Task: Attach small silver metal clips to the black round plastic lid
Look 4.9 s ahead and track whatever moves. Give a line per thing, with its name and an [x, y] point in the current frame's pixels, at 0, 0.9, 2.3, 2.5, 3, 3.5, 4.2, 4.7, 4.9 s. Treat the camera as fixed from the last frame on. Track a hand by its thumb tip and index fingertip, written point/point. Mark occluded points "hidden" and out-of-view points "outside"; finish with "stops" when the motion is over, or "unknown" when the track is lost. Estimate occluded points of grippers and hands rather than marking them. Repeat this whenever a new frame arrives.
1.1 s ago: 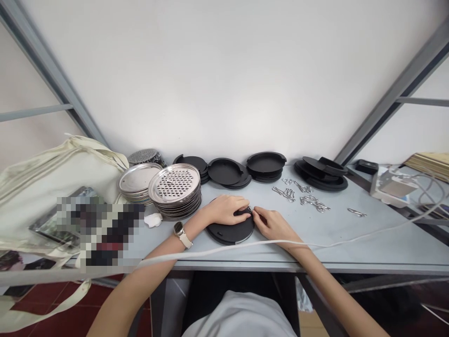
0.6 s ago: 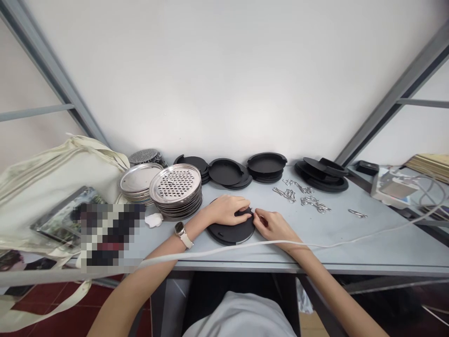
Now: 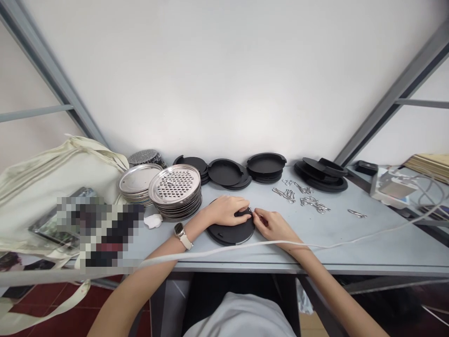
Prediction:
left hand: [250, 216]/[241, 214] [249, 215]/[241, 214] [248, 216]/[253, 211] stops

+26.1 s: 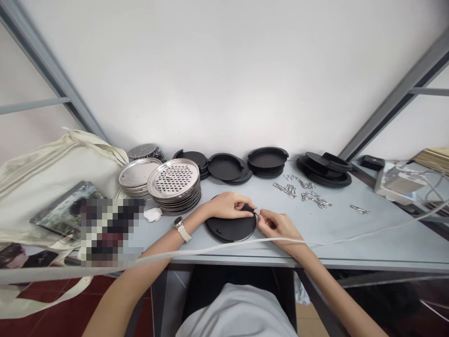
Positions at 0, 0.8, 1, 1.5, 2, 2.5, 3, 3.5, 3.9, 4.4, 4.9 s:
left hand: [252, 215]/[255, 210] [252, 215]/[254, 206] [252, 214]/[255, 206] [252, 215]/[256, 207] [252, 215]/[254, 208] [251, 214]/[256, 199] [251, 214]/[253, 207] [252, 214]/[253, 208] [252, 214]/[254, 207] [251, 215]/[257, 202] [251, 214]/[260, 198]

